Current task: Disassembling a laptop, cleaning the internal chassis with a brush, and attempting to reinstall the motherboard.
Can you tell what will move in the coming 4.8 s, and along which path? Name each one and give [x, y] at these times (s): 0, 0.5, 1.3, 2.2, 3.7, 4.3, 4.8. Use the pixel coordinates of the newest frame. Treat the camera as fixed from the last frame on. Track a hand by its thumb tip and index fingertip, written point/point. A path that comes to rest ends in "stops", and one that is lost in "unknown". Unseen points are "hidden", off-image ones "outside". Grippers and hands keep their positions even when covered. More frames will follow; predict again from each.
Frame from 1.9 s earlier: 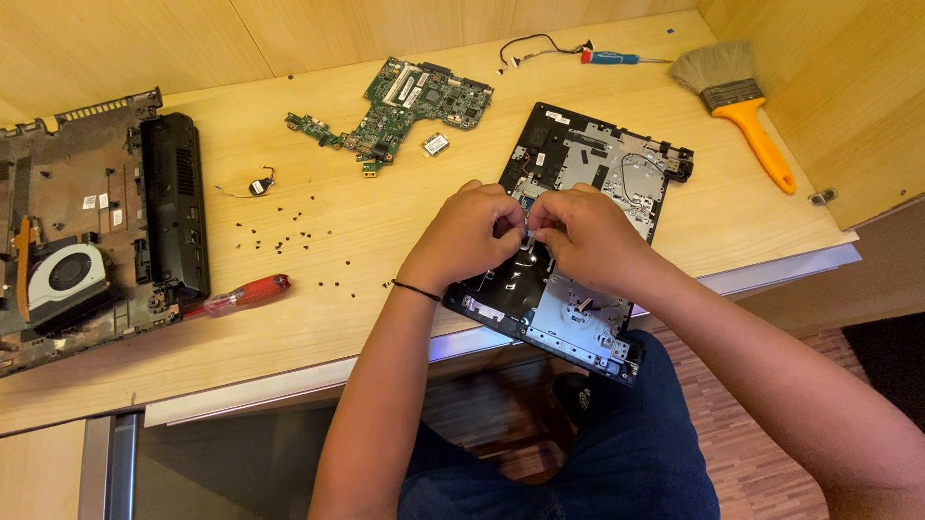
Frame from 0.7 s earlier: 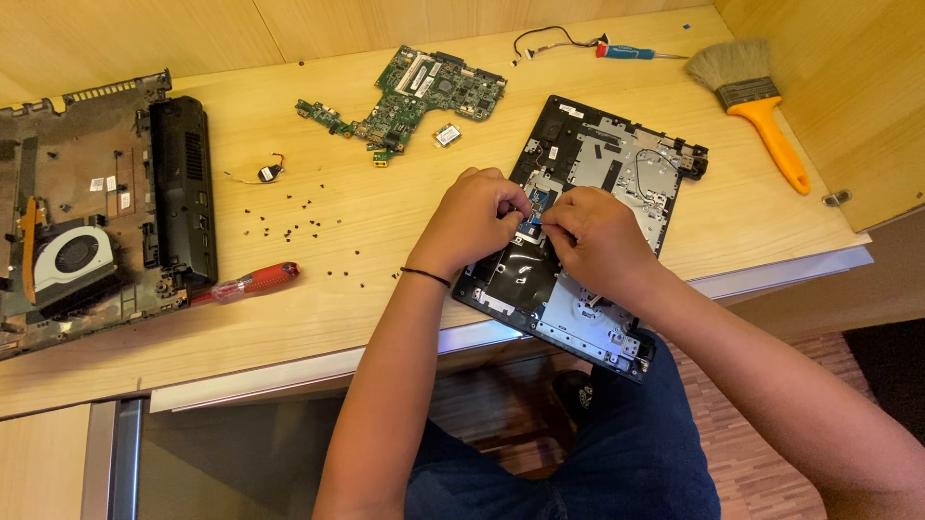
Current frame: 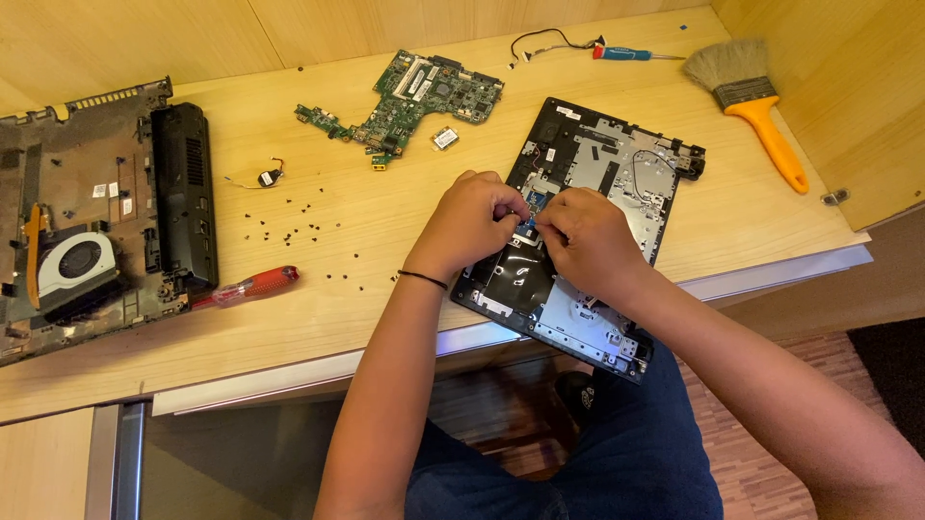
black laptop palmrest chassis with metal plate: [582, 235] [582, 235] [582, 235] [582, 235] [585, 237] [597, 229] [603, 226]
white flat ribbon cable: [532, 221] [533, 222] [529, 219] [526, 220] [569, 233] [576, 240] [580, 241]
left hand: [514, 221]/[523, 216] [515, 222]/[523, 217] [516, 222]/[522, 217] [514, 220]/[524, 217] [514, 225]/[515, 184] [516, 198]/[526, 175] [553, 238]/[570, 233]
right hand: [543, 223]/[538, 222] [544, 221]/[541, 222] [546, 231]/[540, 227] [539, 222]/[537, 222] [612, 262]/[605, 238] [613, 263]/[612, 249] [621, 249]/[615, 241]

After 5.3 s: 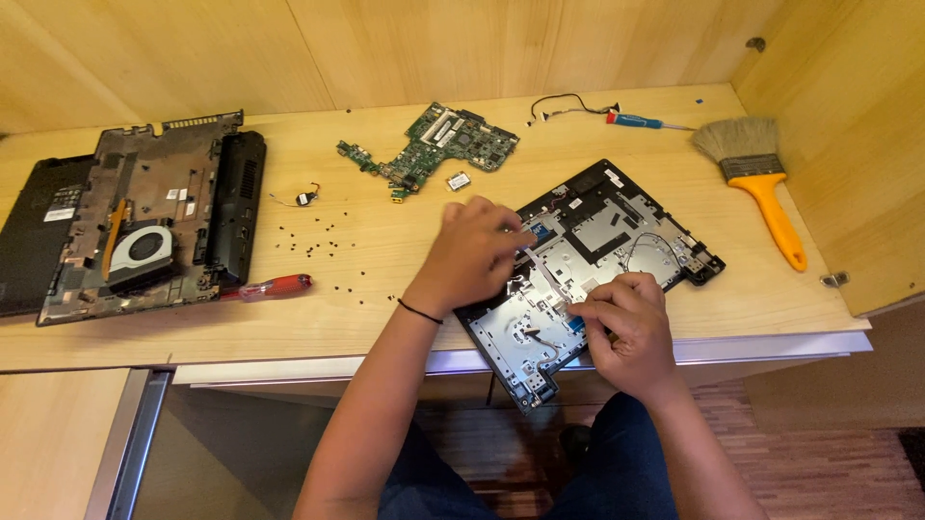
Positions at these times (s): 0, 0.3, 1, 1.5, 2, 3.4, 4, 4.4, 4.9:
green laptop motherboard: [452, 143] [454, 142] [463, 126] [604, 254] [705, 257] [559, 266] [540, 272] stops
left hand: [506, 256]/[524, 244] [442, 172]/[417, 131] [429, 166]/[426, 112] [538, 279]/[568, 213] [487, 228]/[500, 211] [482, 258]/[499, 244] [463, 230]/[473, 223] [447, 259]/[455, 250] [468, 315]/[464, 287]
right hand: [585, 308]/[569, 310] [583, 307]/[569, 308] [584, 308]/[576, 305] [689, 297]/[674, 258] [758, 312]/[760, 277] [590, 326]/[617, 254] [574, 324]/[582, 275] [568, 326]/[573, 287] [566, 330]/[572, 291]

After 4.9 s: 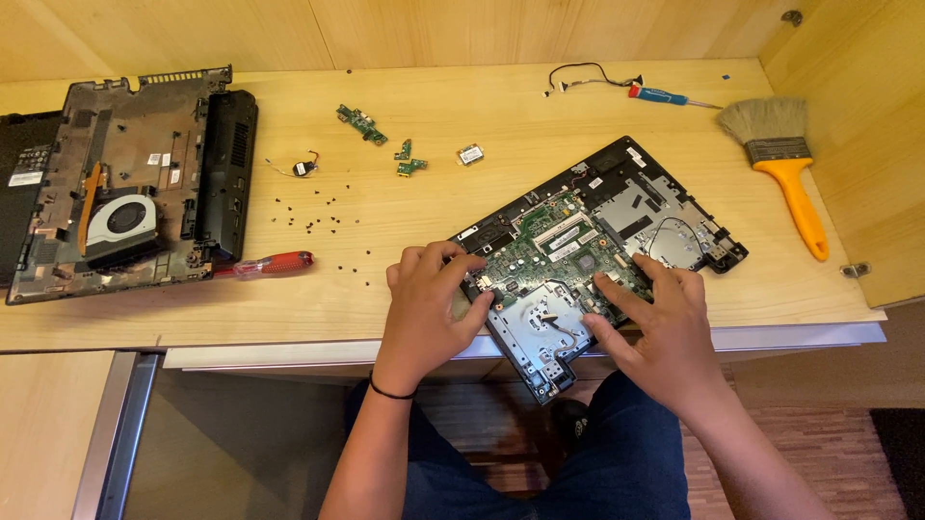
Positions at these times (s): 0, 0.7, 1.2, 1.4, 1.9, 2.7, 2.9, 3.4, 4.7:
black laptop palmrest chassis with metal plate: [590, 261] [593, 263] [591, 262] [592, 263] [592, 261] [594, 263] [593, 264] [588, 261] [571, 265]
green laptop motherboard: [561, 257] [554, 256] [552, 257] [555, 258] [556, 256] [557, 259] [561, 259] [567, 259] [533, 252]
left hand: [488, 298]/[483, 268] [488, 312]/[484, 274] [489, 318]/[483, 274] [493, 322]/[485, 276] [494, 324]/[488, 283] [495, 318]/[476, 274] [502, 309]/[483, 265] [528, 294]/[538, 256] [536, 337]/[539, 295]
right hand: [589, 316]/[597, 276] [579, 317]/[583, 281] [582, 320]/[588, 285] [588, 314]/[591, 282] [591, 316]/[586, 287] [624, 301]/[607, 271] [671, 267]/[661, 245] [714, 224]/[710, 205] [708, 299]/[693, 284]

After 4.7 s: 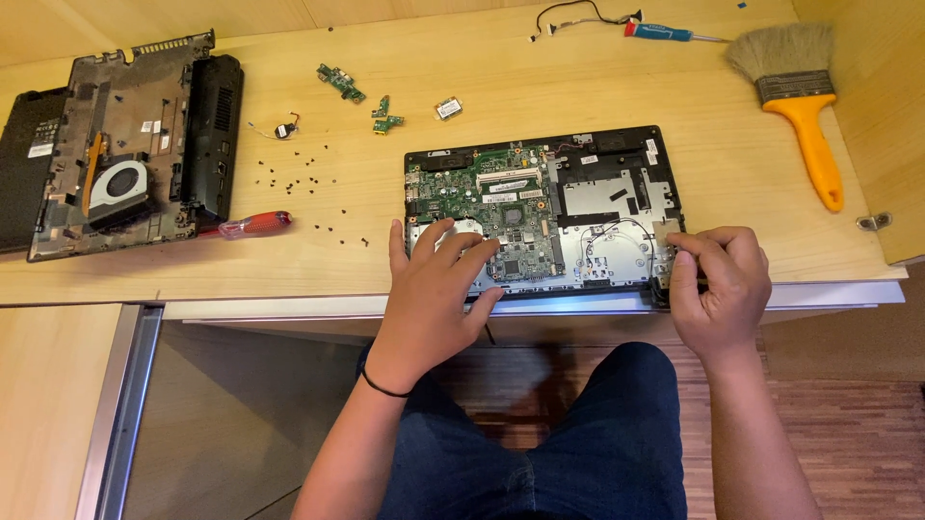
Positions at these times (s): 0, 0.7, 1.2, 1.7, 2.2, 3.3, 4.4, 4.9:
green laptop motherboard: [491, 205] [486, 209] [487, 206] [493, 193] [490, 195] [493, 214] [480, 246] [495, 245]
white flat ribbon cable: hidden hidden hidden hidden hidden [565, 166] [543, 151] [501, 196]
left hand: [496, 292]/[497, 250] [502, 284]/[490, 251] [496, 284]/[487, 252] [490, 242]/[479, 215] [483, 234]/[474, 202] [493, 285]/[489, 248] [483, 322]/[479, 283] [505, 321]/[502, 286]
right hand: [686, 253]/[671, 237] [687, 255]/[671, 238] [688, 254]/[671, 238] [681, 251]/[671, 234] [506, 263]/[498, 255] [581, 156]/[574, 156] [579, 118]/[578, 118] [561, 146]/[556, 142]

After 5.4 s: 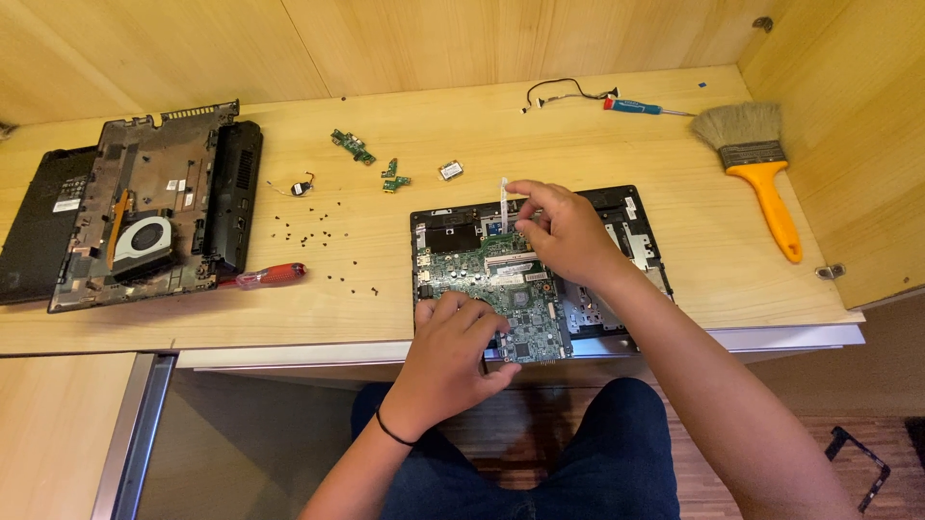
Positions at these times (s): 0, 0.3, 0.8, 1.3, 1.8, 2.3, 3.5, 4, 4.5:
green laptop motherboard: [503, 293] [500, 294] [493, 295] [482, 291] [492, 285] [511, 296] [513, 414] [549, 430] [552, 425]
white flat ribbon cable: [504, 205] [502, 201] [531, 210] [509, 217] hidden hidden [507, 283] stops
left hand: [510, 367]/[507, 331] [506, 372]/[503, 336] [506, 375]/[497, 337] [498, 367]/[489, 344] [492, 361]/[492, 338] [413, 353]/[395, 326] [395, 453]/[413, 439] [431, 477]/[441, 451] [440, 448]/[437, 409]
right hand: [520, 229]/[507, 188] [500, 211]/[498, 174] [535, 201]/[537, 191] [532, 204]/[519, 193] [576, 244]/[559, 241] [596, 256]/[582, 251] [602, 446]/[591, 415] [634, 461]/[626, 431] [646, 473]/[627, 439]

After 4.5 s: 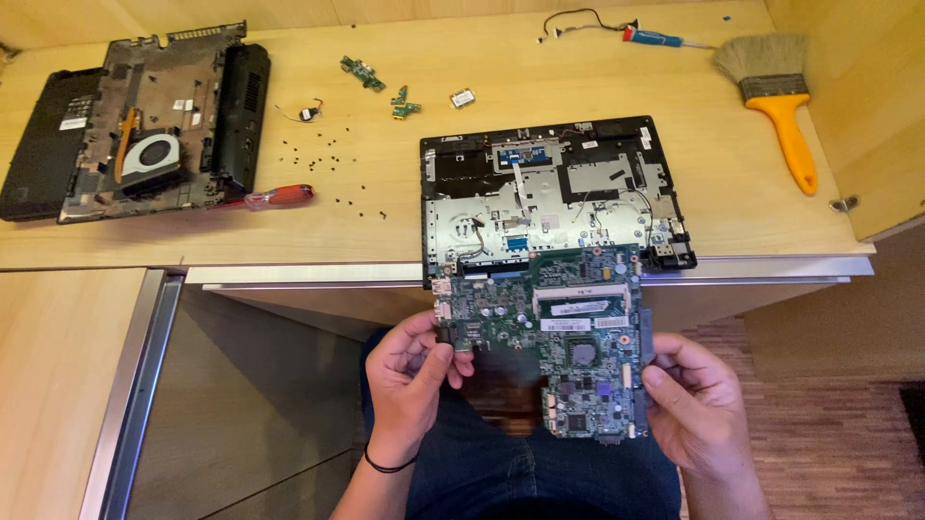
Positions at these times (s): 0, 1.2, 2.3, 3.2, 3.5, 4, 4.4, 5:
green laptop motherboard: [558, 332] [363, 357] [486, 229] [491, 222] [491, 222] [490, 213] [496, 216] [492, 206]
white flat ribbon cable: [519, 185] [519, 190] [519, 139] [530, 157] [532, 155] [535, 155] [546, 137] [549, 141]
left hand: [447, 350]/[444, 318] [347, 363]/[290, 328] [483, 238]/[475, 207] [447, 231]/[438, 165] [448, 242]/[442, 169] [462, 223]/[477, 180] [465, 224]/[476, 188] [459, 217]/[466, 182]
right hand: [649, 377]/[632, 348] [535, 222]/[520, 209] [517, 110]/[523, 110] [553, 144]/[550, 152] [550, 148]/[547, 155] [550, 152]/[550, 149] [558, 139]/[557, 133] [563, 139]/[565, 132]

